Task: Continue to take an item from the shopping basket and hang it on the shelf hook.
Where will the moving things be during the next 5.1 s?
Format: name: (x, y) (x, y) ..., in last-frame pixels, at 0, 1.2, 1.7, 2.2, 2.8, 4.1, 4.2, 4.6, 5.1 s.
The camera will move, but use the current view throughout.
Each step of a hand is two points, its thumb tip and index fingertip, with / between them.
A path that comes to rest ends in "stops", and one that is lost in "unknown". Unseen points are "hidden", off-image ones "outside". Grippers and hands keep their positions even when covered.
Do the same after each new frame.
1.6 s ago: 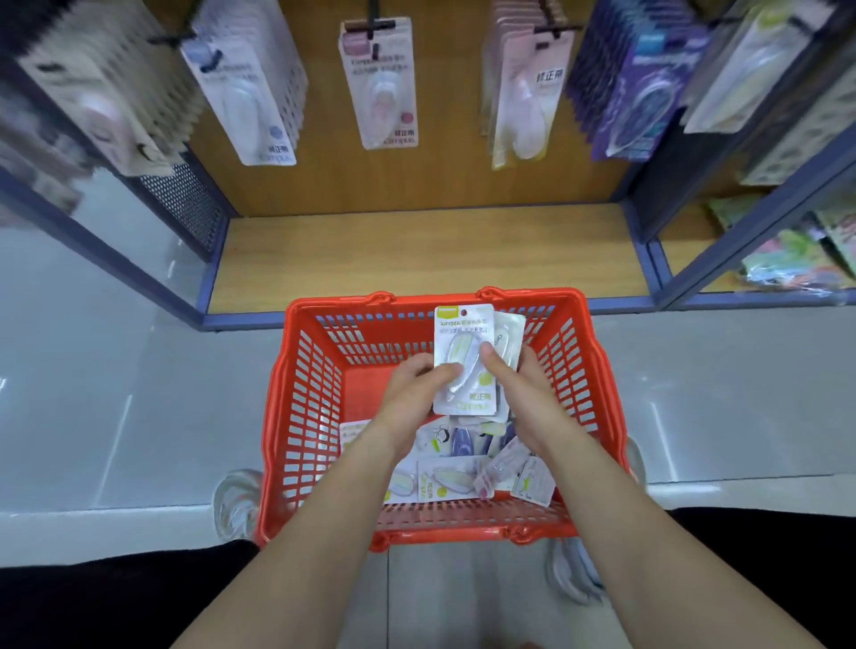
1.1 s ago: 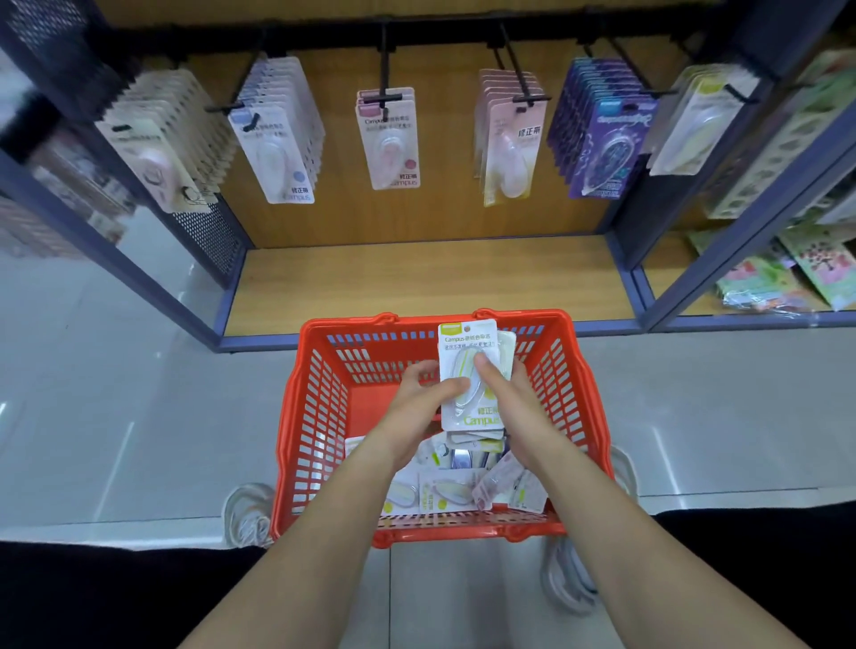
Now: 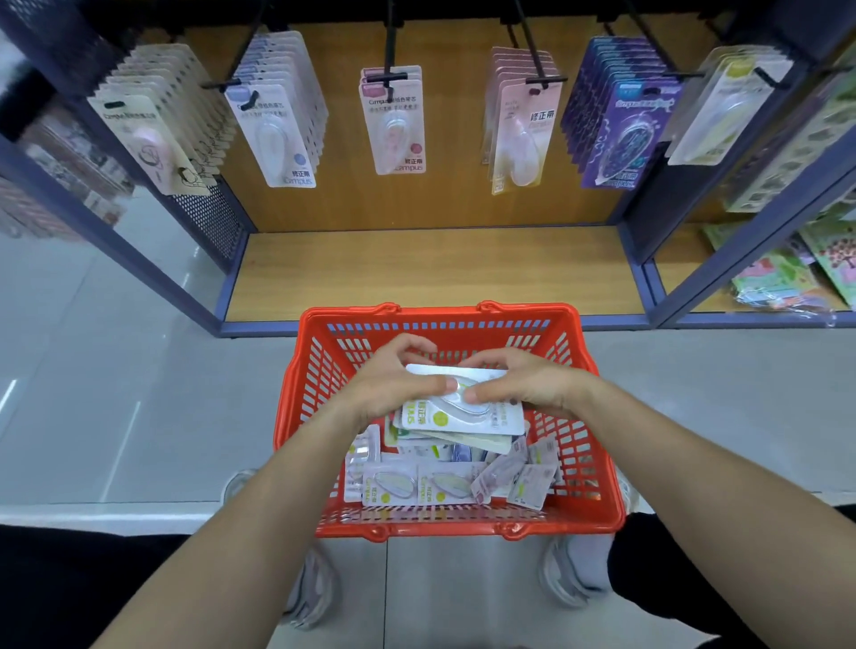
yellow-label correction tape pack: (461, 400) (441, 317) (416, 310) (467, 302) (538, 263) (741, 139) (733, 121) stops
white cartoon correction tape pack: (457, 428) (420, 336) (377, 315) (390, 305) (456, 325) (602, 228) (598, 223) (603, 202) (671, 133)
green-label correction tape pack: hidden (396, 302) (360, 285) (432, 338) (491, 357) (646, 251) (648, 246) (655, 243) (625, 159)
yellow-label correction tape pack: hidden (384, 308) (343, 291) (351, 264) (423, 273) (600, 164) (596, 157) (591, 138) hidden
left hand: (456, 385)/(439, 353) (433, 298)/(398, 298) (401, 284)/(355, 276) (416, 290)/(362, 254) (488, 315)/(429, 254) (654, 209)/(617, 157) (652, 201)/(618, 152) (663, 170)/(610, 131) (660, 121)/(630, 85)
right hand: (459, 402)/(454, 378) (442, 316)/(460, 315) (412, 313)/(420, 324) (469, 311)/(472, 283) (566, 252)/(580, 244) (763, 125)/(773, 116) (746, 146)/(777, 146) (651, 210)/(661, 172) (679, 158)/(705, 138)

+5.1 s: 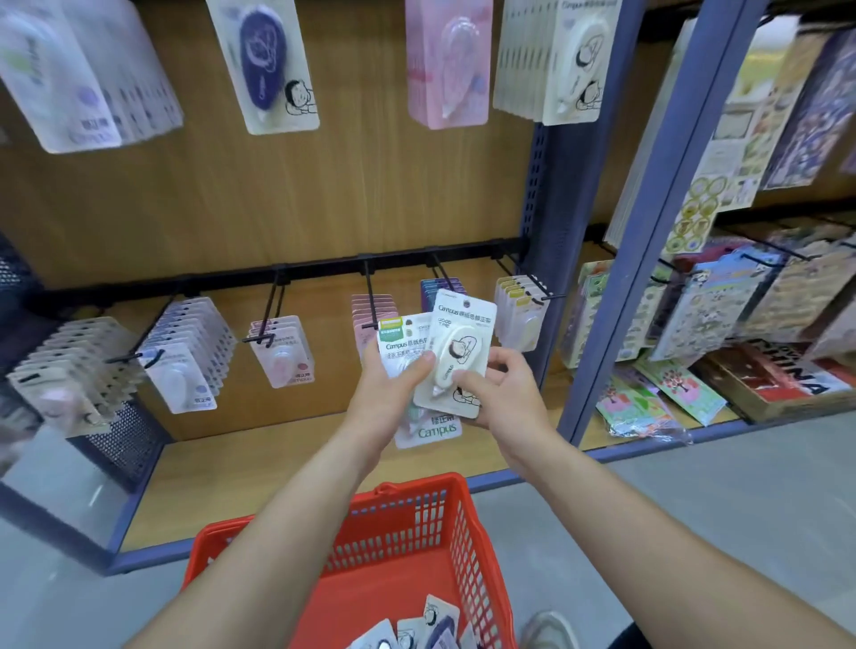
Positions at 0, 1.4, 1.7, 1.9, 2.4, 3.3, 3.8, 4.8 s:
white cartoon correction tape pack: (456, 353) (609, 40) (601, 39) (609, 38) (575, 56) stops
green-label correction tape pack: (417, 381) (428, 187) (422, 188) (418, 190) (421, 190) (383, 321) (225, 380) outside
yellow-label correction tape pack: hidden hidden hidden hidden hidden (334, 331) (159, 402) outside
left hand: (430, 358)/(410, 336) (439, 173)/(412, 139) (431, 176)/(406, 140) (428, 178)/(404, 142) (431, 178)/(408, 141) (349, 342)/(330, 291) (182, 411)/(151, 362) outside
right hand: (450, 377)/(468, 360) (616, 60)/outside (611, 52)/(614, 5) (622, 42)/(617, 22) (578, 71)/(593, 21) (392, 333)/(397, 320) (230, 385)/(236, 365) outside

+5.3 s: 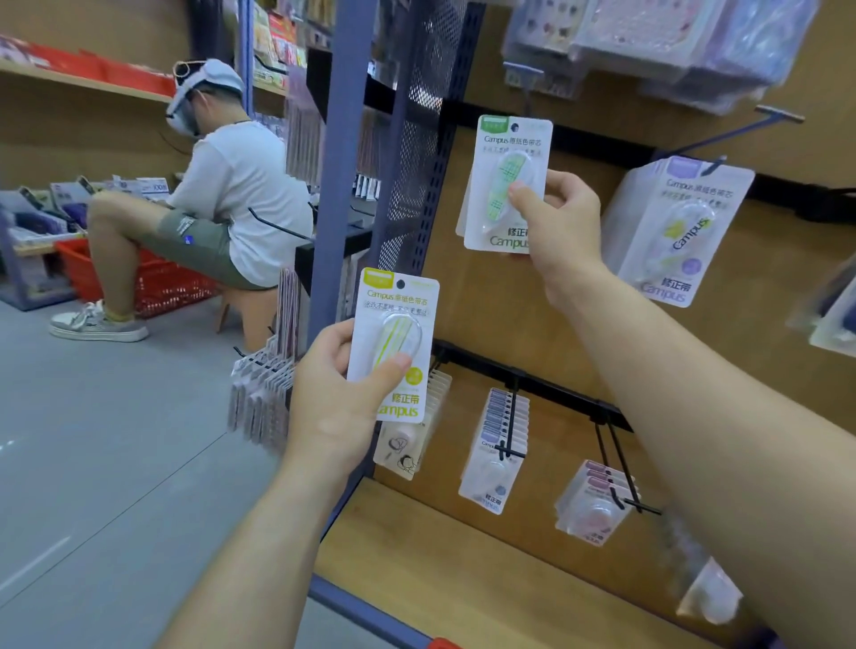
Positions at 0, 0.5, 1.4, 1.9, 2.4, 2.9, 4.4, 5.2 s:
red plastic shopping basket: (444, 644) (444, 644) (444, 644) (444, 644) (444, 644) (444, 644) (444, 644) outside
yellow-label correction tape pack: (392, 345) (388, 349) (459, 414) (837, 534) outside outside outside outside
left hand: (407, 357)/(384, 324) (404, 359)/(379, 326) (446, 414)/(472, 386) (809, 560)/(841, 535) outside outside outside outside
right hand: (515, 182)/(522, 175) (513, 174)/(523, 172) (506, 405)/(504, 399) outside outside outside outside outside

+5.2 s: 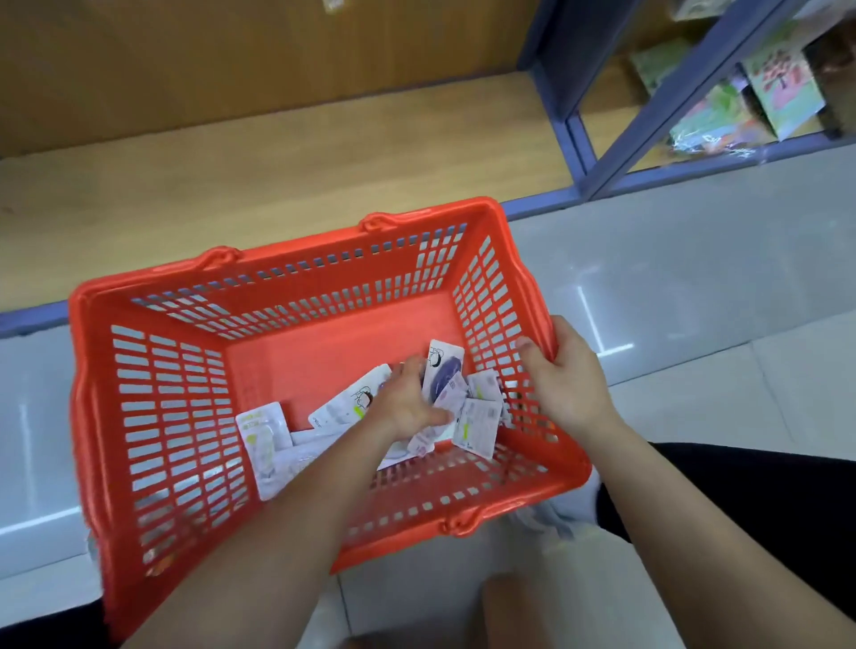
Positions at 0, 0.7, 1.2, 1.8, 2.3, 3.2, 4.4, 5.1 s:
red plastic shopping basket: (328, 395) (311, 390) (315, 390) (320, 393) (333, 381) (355, 382) stops
purple cartoon correction tape pack: hidden (466, 411) (453, 396) (454, 411) (433, 388) (336, 388) (389, 371) (402, 383)
pink-label correction tape pack: (448, 399) (440, 427) (450, 405) (462, 381) (443, 355) (302, 332) (307, 365) (335, 456)
purple cartoon correction tape pack: (443, 371) (443, 371) (434, 360) (447, 362) (427, 336) (282, 298) (274, 362) (307, 400)
purple cartoon correction tape pack: hidden hidden (434, 436) (426, 448) (418, 429) (344, 391) hidden hidden
left hand: (456, 420)/(421, 358) (477, 365)/(444, 355) (438, 383)/(425, 357) (465, 414)/(430, 361) (433, 404)/(419, 348) (324, 427)/(286, 340) (284, 358)/(293, 335) (346, 401)/(334, 364)
right hand: (523, 340)/(524, 336) (522, 328)/(523, 331) (520, 328)/(521, 328) (521, 328)/(520, 333) (520, 330)/(523, 326) (334, 394)/(349, 353) (392, 358)/(384, 329) (384, 345)/(391, 336)

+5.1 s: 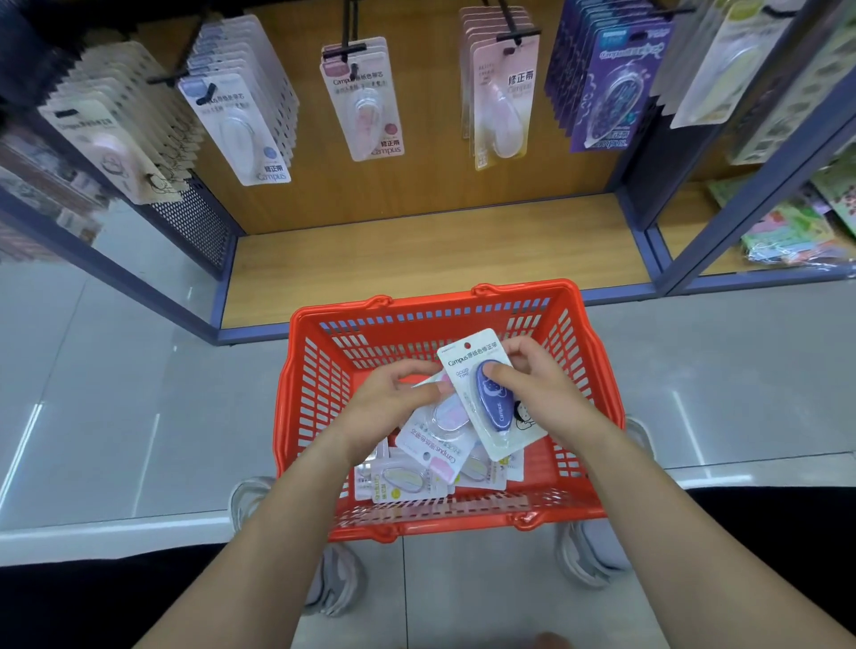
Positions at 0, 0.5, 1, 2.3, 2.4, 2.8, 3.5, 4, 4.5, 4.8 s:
purple cartoon correction tape pack: (492, 393) (475, 401) (468, 388) (445, 195) (438, 148) outside hidden outside stops
pink-label correction tape pack: (443, 428) (416, 365) (417, 363) (334, 176) (305, 125) outside outside outside outside outside
purple cartoon correction tape pack: (425, 395) (420, 333) hidden hidden hidden hidden hidden hidden outside outside
left hand: (456, 391)/(449, 371) (419, 365)/(418, 353) (435, 362)/(424, 355) (359, 158)/(331, 124) (340, 112)/(293, 67) outside outside outside outside outside
right hand: (484, 364)/(488, 360) (477, 375)/(488, 373) (473, 362)/(479, 365) (436, 181)/(436, 167) (423, 120)/(416, 122) outside unknown

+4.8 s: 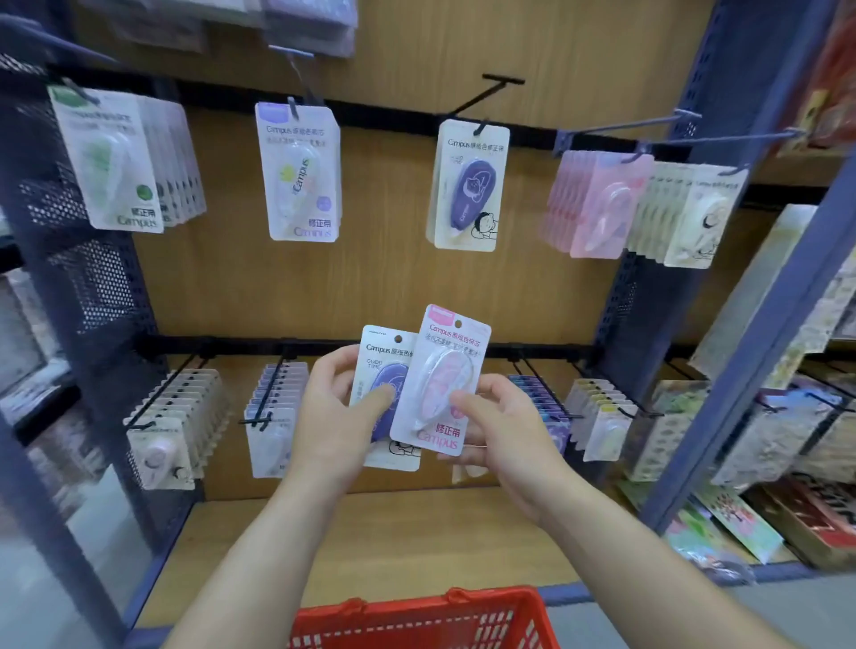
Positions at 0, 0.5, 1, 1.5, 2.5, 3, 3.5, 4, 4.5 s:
pink-label correction tape pack: (441, 380) (517, 504) (449, 496) (383, 467) (381, 455) stops
purple cartoon correction tape pack: (387, 397) (376, 514) (357, 522) (314, 533) (392, 451) (484, 192) (483, 174) (468, 187) hidden
left hand: (388, 388)/(370, 354) (378, 509)/(370, 482) (354, 519)/(348, 497) (312, 527)/(302, 505) (376, 448)/(367, 431) (350, 369)/(333, 311) (349, 373)/(340, 319) (354, 380)/(345, 330) outside/(382, 648)
right hand: (452, 397)/(451, 395) (528, 516)/(528, 514) (463, 507)/(461, 497) (393, 477)/(394, 470) (396, 465)/(399, 442) (495, 202)/(514, 167) (497, 178)/(522, 153) (469, 215)/(500, 184) (483, 637)/(489, 614)

